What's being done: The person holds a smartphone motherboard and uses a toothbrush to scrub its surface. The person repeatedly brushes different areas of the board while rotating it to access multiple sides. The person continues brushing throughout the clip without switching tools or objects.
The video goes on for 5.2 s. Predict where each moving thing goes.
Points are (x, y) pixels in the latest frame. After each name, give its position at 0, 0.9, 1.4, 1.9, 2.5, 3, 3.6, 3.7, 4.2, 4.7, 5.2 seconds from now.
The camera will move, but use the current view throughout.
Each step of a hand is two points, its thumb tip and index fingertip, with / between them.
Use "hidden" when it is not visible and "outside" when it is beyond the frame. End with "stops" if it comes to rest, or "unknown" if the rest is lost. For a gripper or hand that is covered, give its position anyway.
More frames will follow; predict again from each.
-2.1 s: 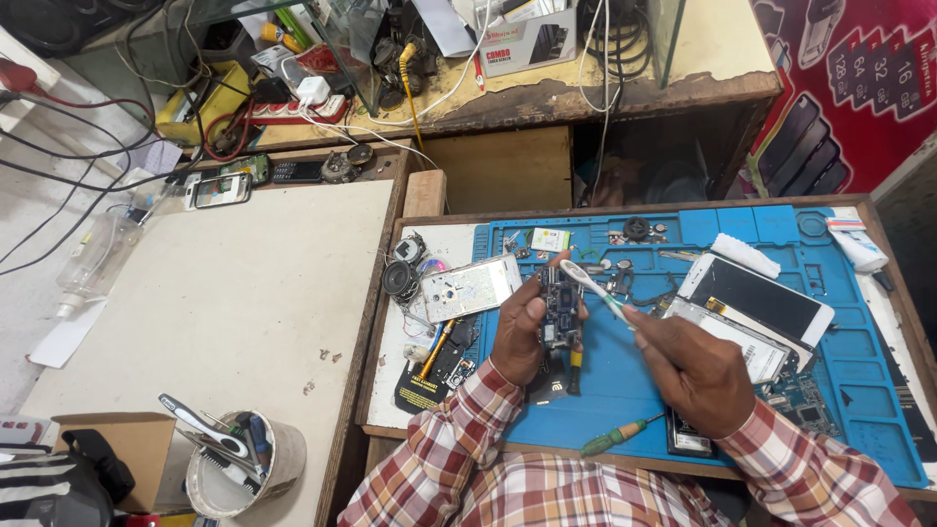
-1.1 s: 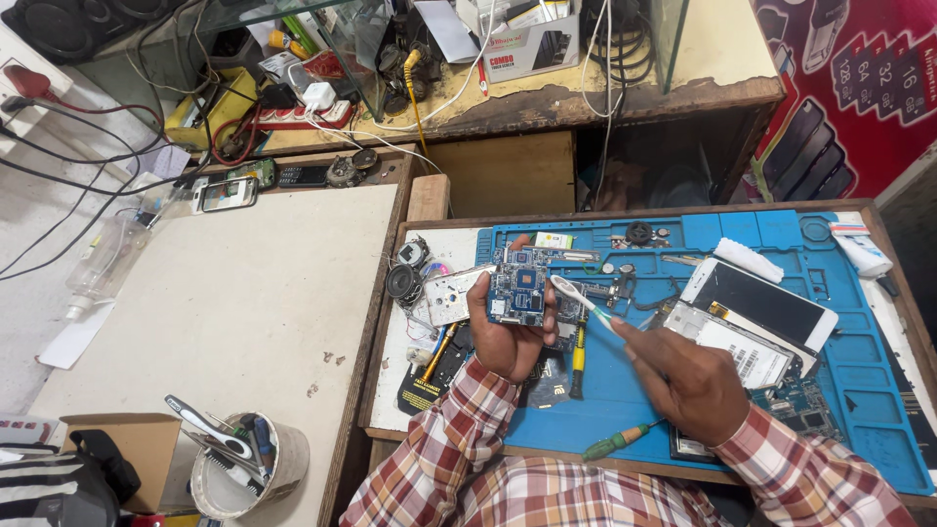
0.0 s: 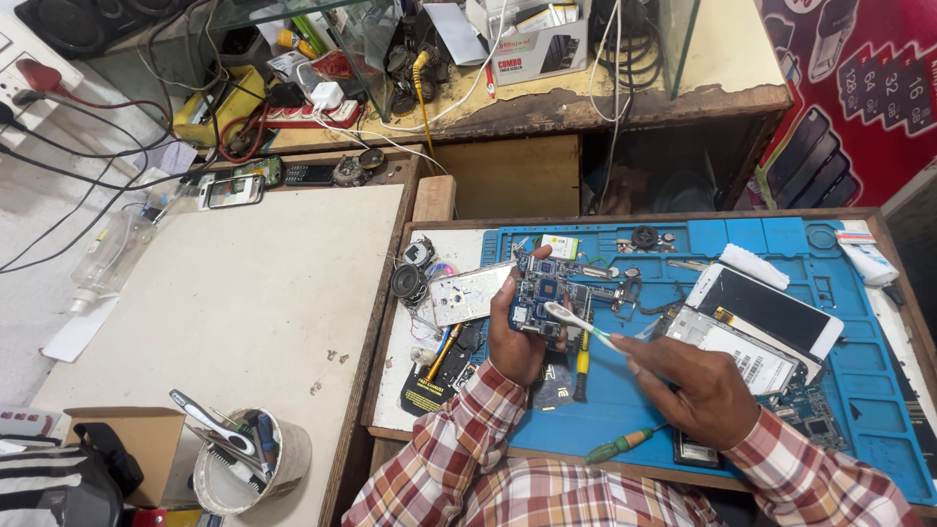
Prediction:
blue smartphone motherboard: (539, 294) (532, 288) (556, 295) (569, 313) (569, 310) (569, 308) (572, 300) (568, 295) (543, 283) (564, 292) (560, 299)
green and white toothbrush: (603, 337) (591, 359) (591, 351) (612, 323) (608, 324) (609, 327) (649, 296) (655, 290) (670, 285) (627, 307) (627, 316)
left hand: (506, 277)/(547, 247) (496, 267)/(535, 240) (508, 295)/(564, 254) (532, 324)/(577, 269) (540, 312)/(569, 265) (552, 320)/(556, 263) (549, 305)/(566, 256) (537, 298)/(558, 252) (498, 277)/(527, 239) (522, 281)/(556, 248) (507, 290)/(560, 249)
right hand: (640, 374)/(619, 334) (632, 392)/(608, 360) (627, 387)/(606, 351) (644, 364)/(629, 324) (636, 367)/(627, 328) (633, 363)/(621, 325) (664, 330)/(659, 293) (672, 326)/(669, 289) (683, 322)/(685, 283) (652, 348)/(643, 308) (653, 350)/(640, 315)

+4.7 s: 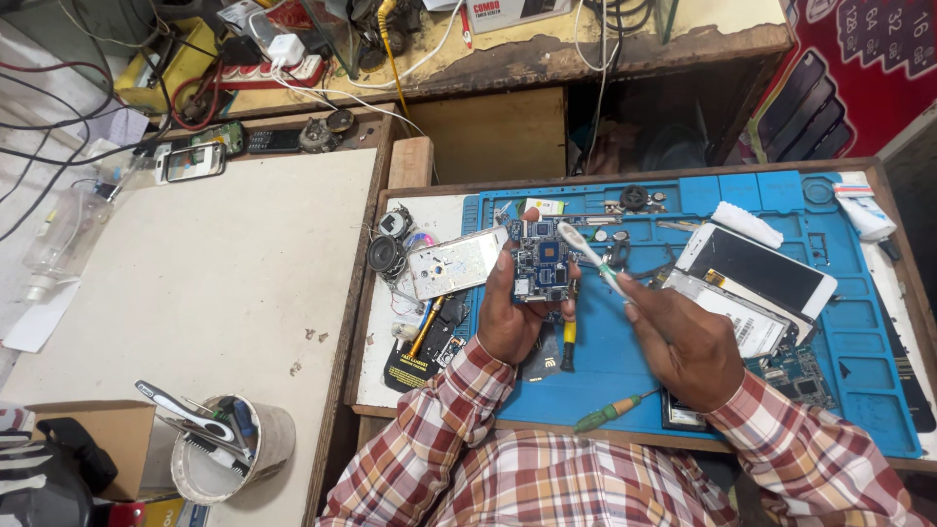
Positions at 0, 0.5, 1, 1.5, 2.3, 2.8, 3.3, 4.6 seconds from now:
blue smartphone motherboard: (542, 261) (538, 268) (555, 281) (534, 267) (544, 273) (545, 271) (552, 276) (540, 273)
green and white toothbrush: (608, 274) (608, 283) (594, 296) (602, 284) (598, 282) (608, 282) (601, 285) (624, 269)
left hand: (497, 251)/(533, 214) (481, 262)/(537, 215) (520, 306)/(568, 234) (484, 282)/(538, 220) (539, 308)/(547, 227) (511, 282)/(544, 223) (537, 303)/(553, 229) (584, 311)/(546, 222)
right hand: (633, 315)/(624, 274) (635, 316)/(621, 281) (623, 333)/(610, 294) (628, 323)/(618, 281) (629, 324)/(615, 284) (633, 321)/(627, 280) (634, 327)/(618, 290) (648, 310)/(640, 272)

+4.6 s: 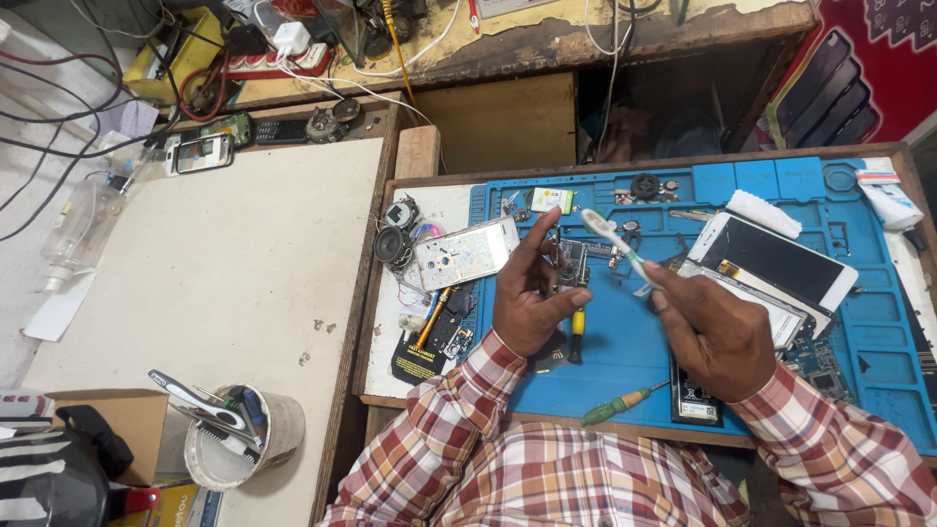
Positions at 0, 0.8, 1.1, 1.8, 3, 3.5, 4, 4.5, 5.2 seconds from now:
blue smartphone motherboard: (548, 263) (529, 264) (520, 259) (511, 258) (599, 276) (602, 269) (604, 272) (592, 275) (591, 288)
green and white toothbrush: (634, 259) (631, 263) (631, 264) (627, 265) (652, 251) (662, 247) (666, 248) (665, 250) (648, 255)
left hand: (593, 303)/(553, 212) (595, 291)/(521, 203) (590, 286)/(476, 204) (569, 282)/(529, 248) (531, 250)/(605, 277) (610, 310)/(579, 235) (611, 312)/(574, 245) (610, 309)/(564, 239) (612, 314)/(587, 251)
right hand: (659, 301)/(651, 262) (655, 304)/(647, 264) (654, 306)/(646, 265) (653, 306)/(643, 266) (654, 304)/(646, 307) (661, 292)/(653, 295) (664, 292)/(655, 298) (657, 299)/(652, 295) (643, 308)/(646, 303)

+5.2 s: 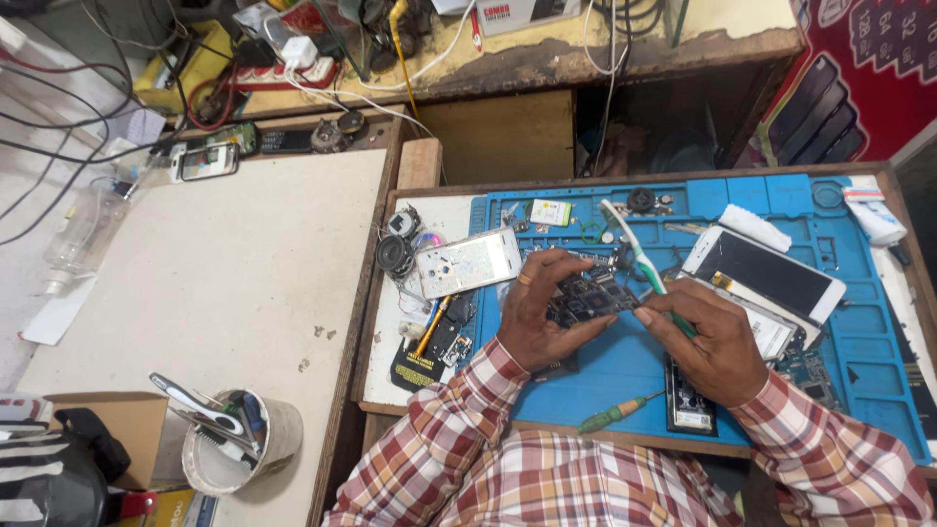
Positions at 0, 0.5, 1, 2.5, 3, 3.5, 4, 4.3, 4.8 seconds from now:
blue smartphone motherboard: (591, 297) (590, 301) (598, 277) (599, 281) (591, 295) stops
green and white toothbrush: (647, 266) (642, 271) (666, 254) (659, 257) (648, 265) stops
left hand: (612, 324)/(588, 261) (607, 328)/(587, 269) (611, 318)/(571, 248) (617, 332)/(571, 248) (612, 327)/(590, 259) (607, 319)/(576, 254) (609, 323)/(580, 254) (611, 326)/(584, 257) (607, 320)/(578, 253)
right hand: (643, 317)/(645, 313) (641, 321)/(640, 317) (660, 300)/(653, 302) (660, 302)/(650, 304) (648, 310)/(641, 308) stops

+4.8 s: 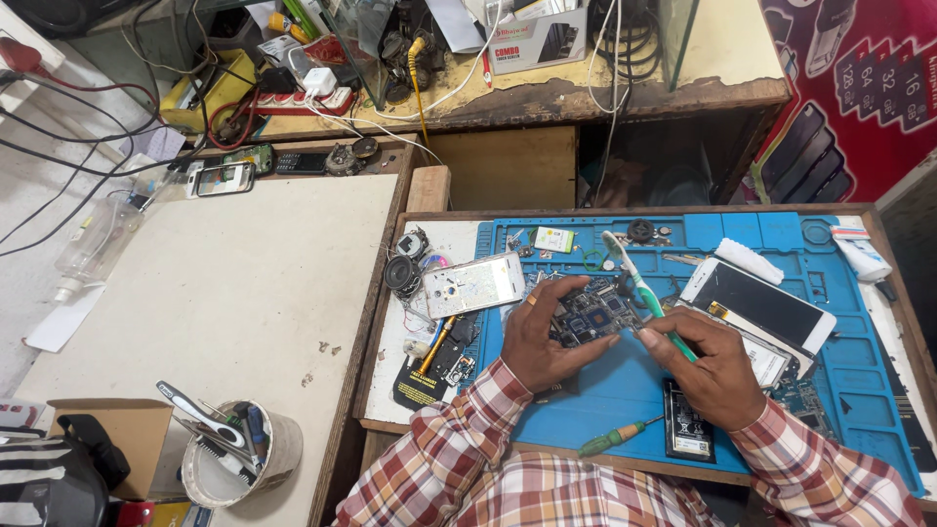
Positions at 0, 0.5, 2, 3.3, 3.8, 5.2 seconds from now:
green and white toothbrush: (646, 293) (646, 293) (651, 289) (637, 302) (648, 299) (670, 282)
left hand: (612, 343)/(585, 278) (614, 342)/(586, 276) (609, 340)/(573, 275) (606, 339)/(586, 278) (605, 337)/(573, 280) (394, 299)/(362, 249)
right hand: (647, 339)/(639, 334) (649, 336)/(639, 334) (656, 329)/(648, 336) (646, 344)/(637, 344) (650, 340)/(643, 339) (685, 316)/(668, 332)

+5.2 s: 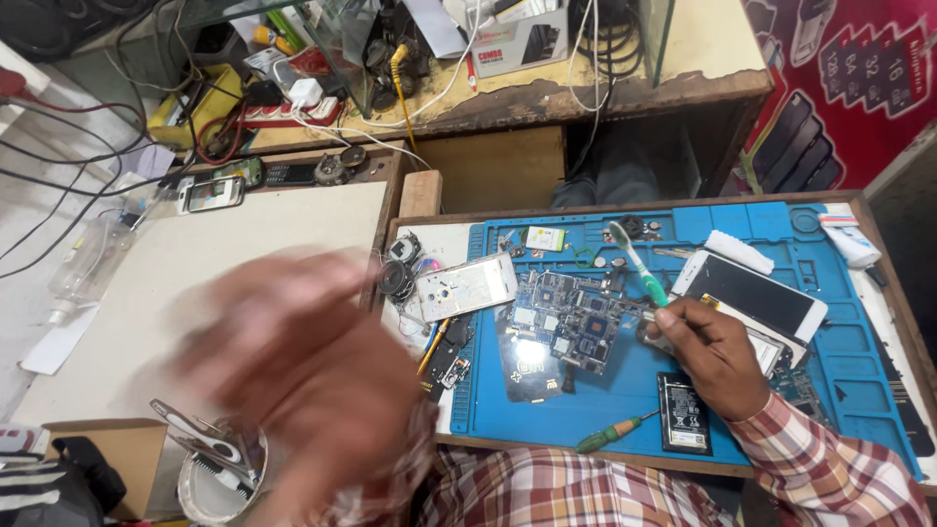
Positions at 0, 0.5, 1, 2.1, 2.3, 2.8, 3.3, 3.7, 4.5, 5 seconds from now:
blue smartphone motherboard: (590, 328) (595, 348) (621, 309) (591, 324) (542, 303) stops
green and white toothbrush: (651, 285) (653, 293) (683, 272) (679, 280) (663, 297) (589, 323) (576, 346) (575, 346) (581, 336) (604, 310)
left hand: (368, 327)/(334, 277) (333, 223)/(288, 201) (345, 241)/(296, 215) (549, 277)/(615, 283) (497, 272)/(551, 251) (501, 274)/(559, 257) (489, 272)/(546, 254) stops
right hand: (669, 318)/(653, 334) (668, 327)/(654, 340) (700, 302)/(677, 321) (689, 314)/(671, 325) (678, 332)/(681, 286) (621, 360)/(601, 327) (613, 383)/(586, 347) (611, 382)/(590, 351) (612, 372)/(592, 340) (631, 346)/(617, 309)

